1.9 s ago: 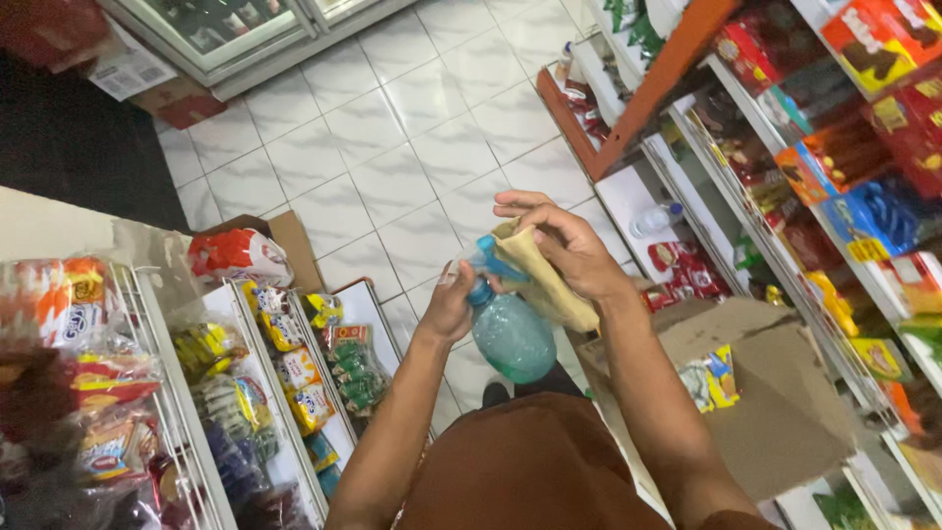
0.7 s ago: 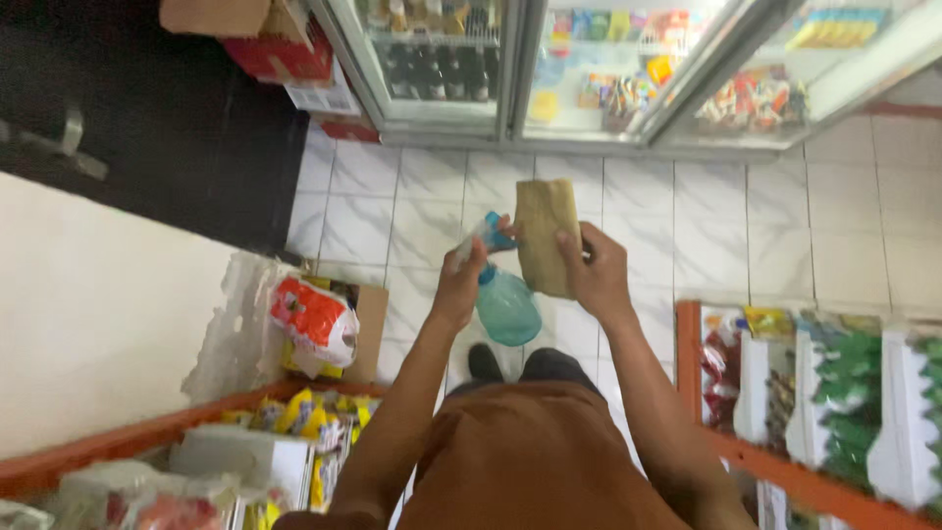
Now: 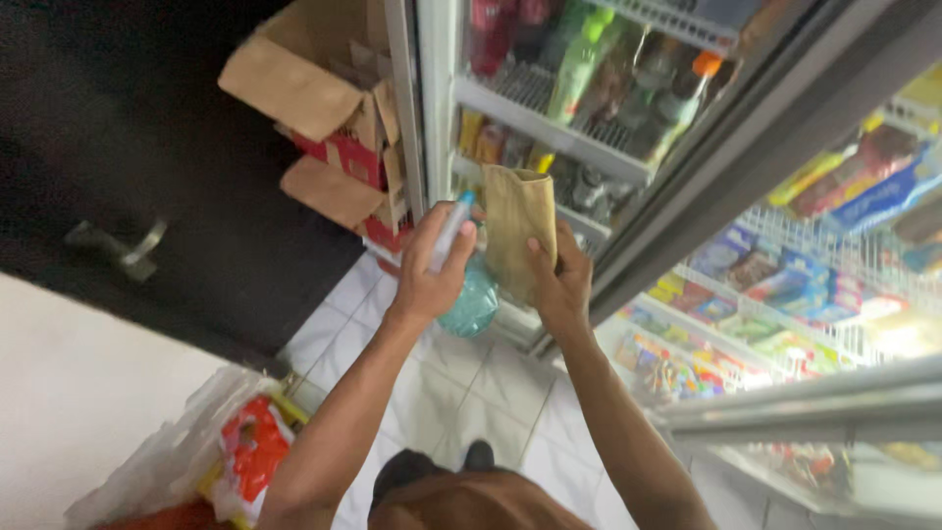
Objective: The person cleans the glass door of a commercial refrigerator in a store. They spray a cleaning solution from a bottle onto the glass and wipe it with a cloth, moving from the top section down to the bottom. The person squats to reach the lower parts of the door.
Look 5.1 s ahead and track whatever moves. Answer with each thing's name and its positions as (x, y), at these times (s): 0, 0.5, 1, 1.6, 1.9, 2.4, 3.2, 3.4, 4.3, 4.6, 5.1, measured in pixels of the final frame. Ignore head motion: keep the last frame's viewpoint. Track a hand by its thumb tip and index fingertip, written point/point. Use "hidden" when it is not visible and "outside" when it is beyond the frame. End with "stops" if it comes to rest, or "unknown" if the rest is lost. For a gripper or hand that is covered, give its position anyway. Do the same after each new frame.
teal spray bottle: (465, 287) (420, 29) outside outside outside outside outside outside (593, 29) (600, 51) (508, 8)
yellow cleaning cloth: (518, 228) outside outside outside outside outside outside outside outside outside outside
left hand: (471, 226)/(473, 219) outside outside outside outside outside outside outside outside outside/(665, 16) outside
right hand: (532, 242)/(531, 222) (547, 13)/(550, 9) outside outside outside outside outside outside outside outside outside

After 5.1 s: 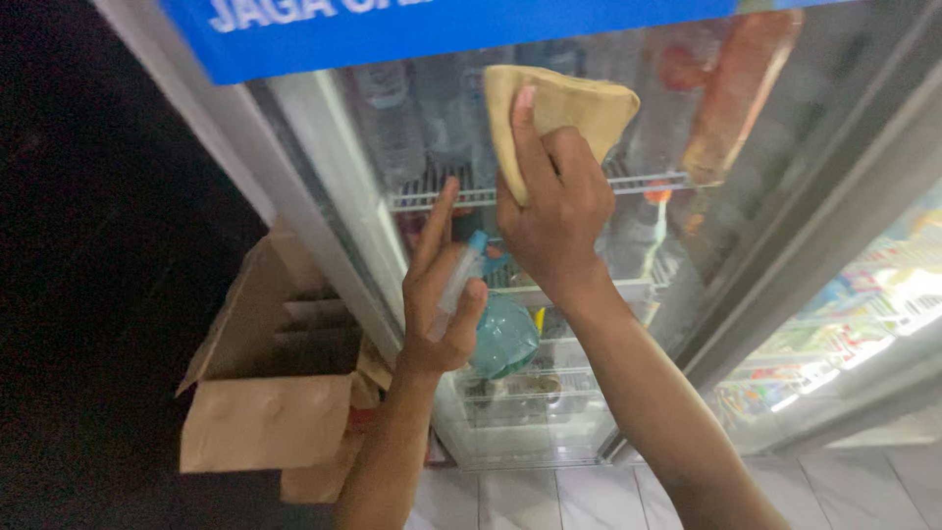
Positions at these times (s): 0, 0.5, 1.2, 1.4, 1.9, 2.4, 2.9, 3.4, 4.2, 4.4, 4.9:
teal spray bottle: (495, 324) (354, 356) (337, 354) (343, 357) (388, 329) (524, 345) (615, 341) (460, 353) (381, 313) (447, 311) (635, 344)
yellow cleaning cloth: (556, 121) (353, 209) (387, 183) (372, 134) (383, 162) (729, 126) (802, 153) (494, 211) (370, 133) (472, 120) (855, 112)
left hand: (475, 276)/(494, 253) (322, 306)/(349, 284) (308, 305)/(340, 290) (326, 306)/(347, 293) (378, 287)/(389, 268) (545, 304)/(553, 288) (647, 301)/(648, 283) (441, 330)/(451, 294) (340, 268)/(362, 232) (430, 264)/(444, 230) (666, 286)/(656, 264)
right hand: (511, 159)/(522, 87) (352, 248)/(292, 204) (383, 217)/(329, 181) (363, 188)/(313, 113) (372, 218)/(340, 154) (688, 163)/(715, 100) (737, 182)/(803, 123) (470, 252)/(465, 194) (355, 181)/(326, 112) (448, 166)/(436, 91) (788, 153)/(859, 73)

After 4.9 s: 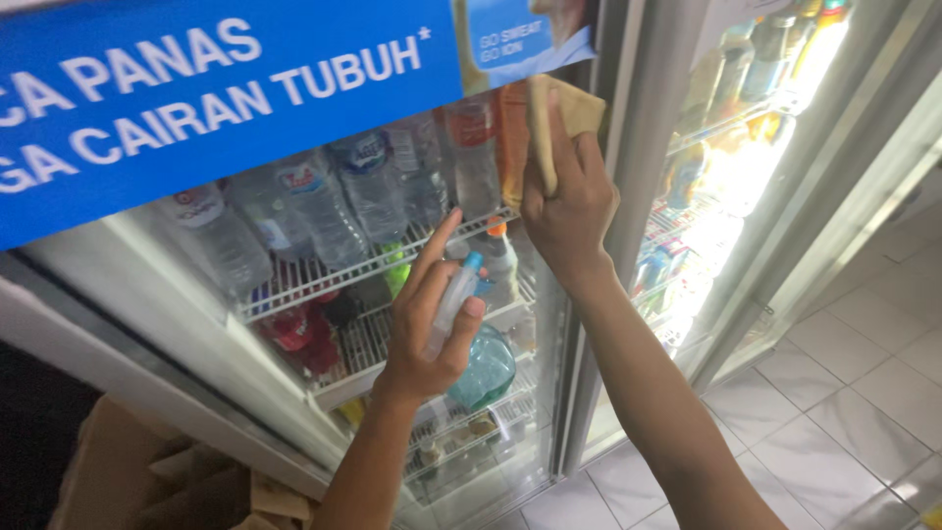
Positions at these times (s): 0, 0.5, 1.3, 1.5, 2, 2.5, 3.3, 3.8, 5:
teal spray bottle: (477, 353) (461, 369) outside outside (249, 517) (362, 469) (494, 400) (454, 433) outside
yellow cleaning cloth: (562, 121) (537, 185) (166, 401) (227, 351) (195, 370) (427, 266) (532, 267) (493, 281) (247, 386)
left hand: (477, 295)/(474, 278) (456, 327)/(460, 299) (125, 523)/(159, 479) (142, 517)/(180, 485) (211, 490)/(233, 447) (353, 438)/(362, 395) (500, 365)/(490, 345) (448, 401)/(447, 385) outside/(213, 517)
right hand: (538, 159)/(548, 94) (497, 216)/(522, 165) (192, 433)/(106, 411) (228, 381)/(176, 347) (209, 409)/(145, 378) (427, 292)/(401, 258) (530, 302)/(523, 258) (483, 310)/(475, 276) (249, 420)/(197, 394)

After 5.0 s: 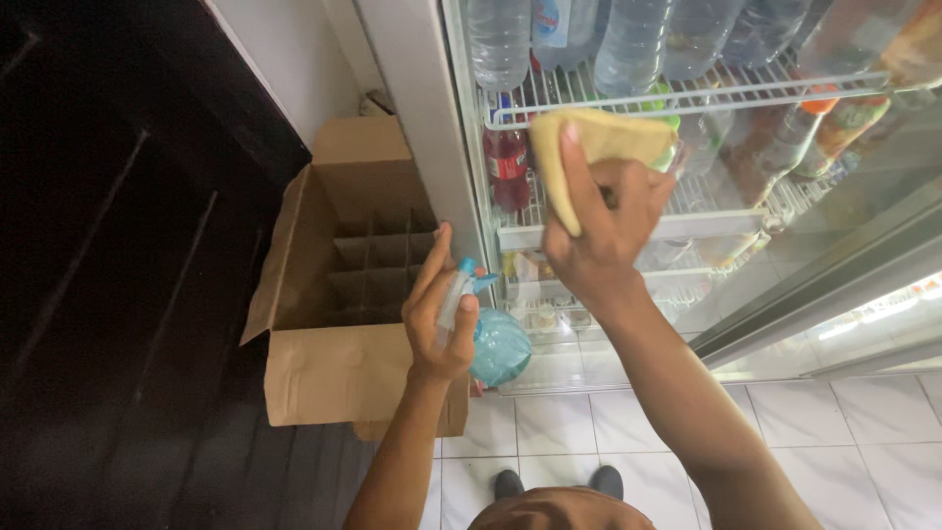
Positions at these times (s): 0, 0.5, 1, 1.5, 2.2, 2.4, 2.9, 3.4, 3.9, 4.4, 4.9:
teal spray bottle: (490, 337) (493, 340) (519, 332) (660, 327) (732, 336) (713, 340) (543, 357) (490, 362) (477, 356) (513, 358) (601, 365)
yellow cleaning cloth: (601, 150) (559, 223) (508, 209) (764, 182) (877, 207) (863, 215) (562, 223) (526, 211) (526, 261) (542, 246) (642, 251)
left hand: (469, 293)/(477, 272) (469, 306)/(478, 280) (484, 304)/(492, 278) (673, 298)/(665, 277) (757, 306)/(740, 289) (731, 313)/(714, 294) (525, 343)/(512, 312) (463, 328)/(460, 302) (456, 323)/(464, 306) (487, 331)/(497, 310) (592, 343)/(590, 314)
right hand: (561, 192)/(566, 135) (541, 258)/(530, 224) (486, 247)/(478, 199) (726, 214)/(755, 167) (836, 250)/(879, 197) (804, 238)/(849, 195) (541, 253)/(531, 220) (505, 240)/(490, 214) (519, 284)/(495, 258) (520, 274)/(496, 254) (625, 272)/(602, 255)

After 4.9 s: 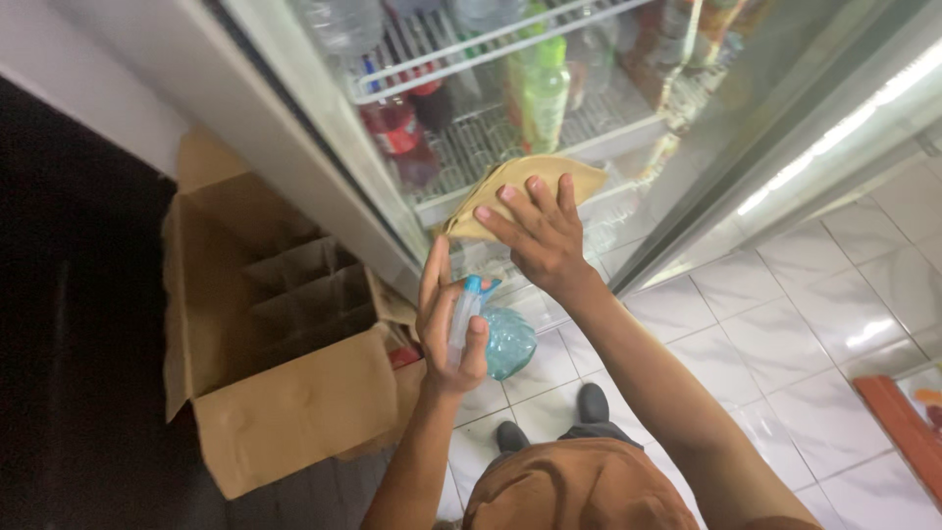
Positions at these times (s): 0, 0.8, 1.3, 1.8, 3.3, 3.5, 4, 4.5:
teal spray bottle: (499, 334) (659, 269) (632, 272) (493, 323) (448, 381) (446, 387) (441, 377) (497, 340)
yellow cleaning cloth: (524, 191) (742, 114) (718, 143) (513, 224) (459, 282) (460, 280) (426, 255) (476, 228)
left hand: (477, 319)/(481, 281) (662, 212)/(661, 206) (624, 218)/(621, 222) (462, 311)/(457, 288) (404, 359)/(417, 327) (401, 377)/(419, 335) (397, 374)/(397, 313) (477, 338)/(470, 300)
right hand: (516, 217)/(482, 210) (724, 162)/(732, 118) (689, 194)/(708, 146) (510, 258)/(492, 232) (462, 304)/(433, 300) (483, 312)/(463, 297) (438, 297)/(429, 272) (459, 262)/(455, 229)

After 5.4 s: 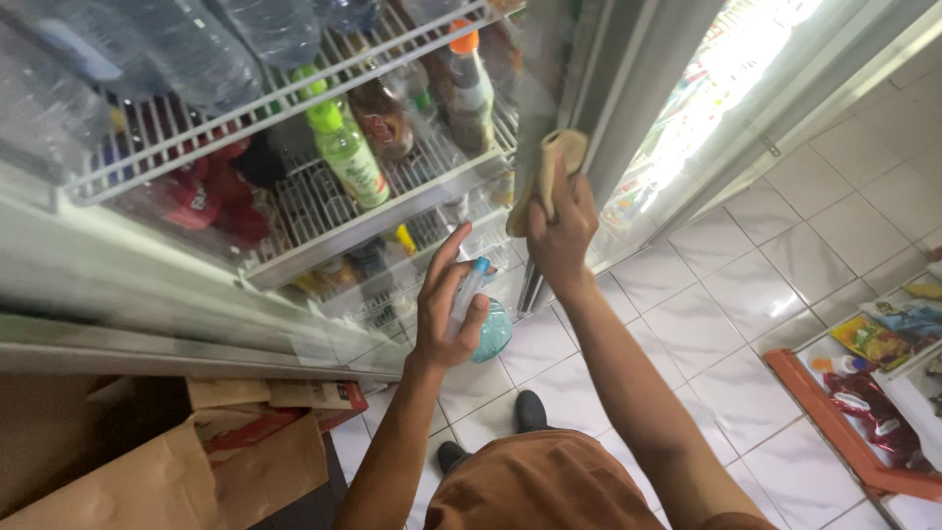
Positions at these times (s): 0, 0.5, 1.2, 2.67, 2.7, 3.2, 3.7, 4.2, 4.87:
teal spray bottle: (486, 319) (467, 337) (311, 442) (357, 438) (360, 437) (464, 391) (540, 339) (548, 346) (440, 410)
yellow cleaning cloth: (551, 171) (533, 198) (269, 354) (328, 343) (318, 352) (470, 276) (599, 210) (598, 214) (473, 298)
left hand: (484, 292)/(485, 268) (458, 319)/(460, 292) (269, 457)/(281, 411) (312, 460)/(322, 404) (315, 460)/(326, 405) (440, 386)/(440, 342) (530, 312)/(526, 292) (539, 319)/(536, 299) (422, 399)/(423, 369)
right hand: (541, 199)/(556, 152) (513, 223)/(521, 185) (282, 375)/(245, 356) (344, 372)/(312, 355) (334, 377)/(298, 360) (466, 304)/(456, 281) (585, 235)/(600, 206) (591, 232)/(603, 203) (464, 316)/(462, 288)

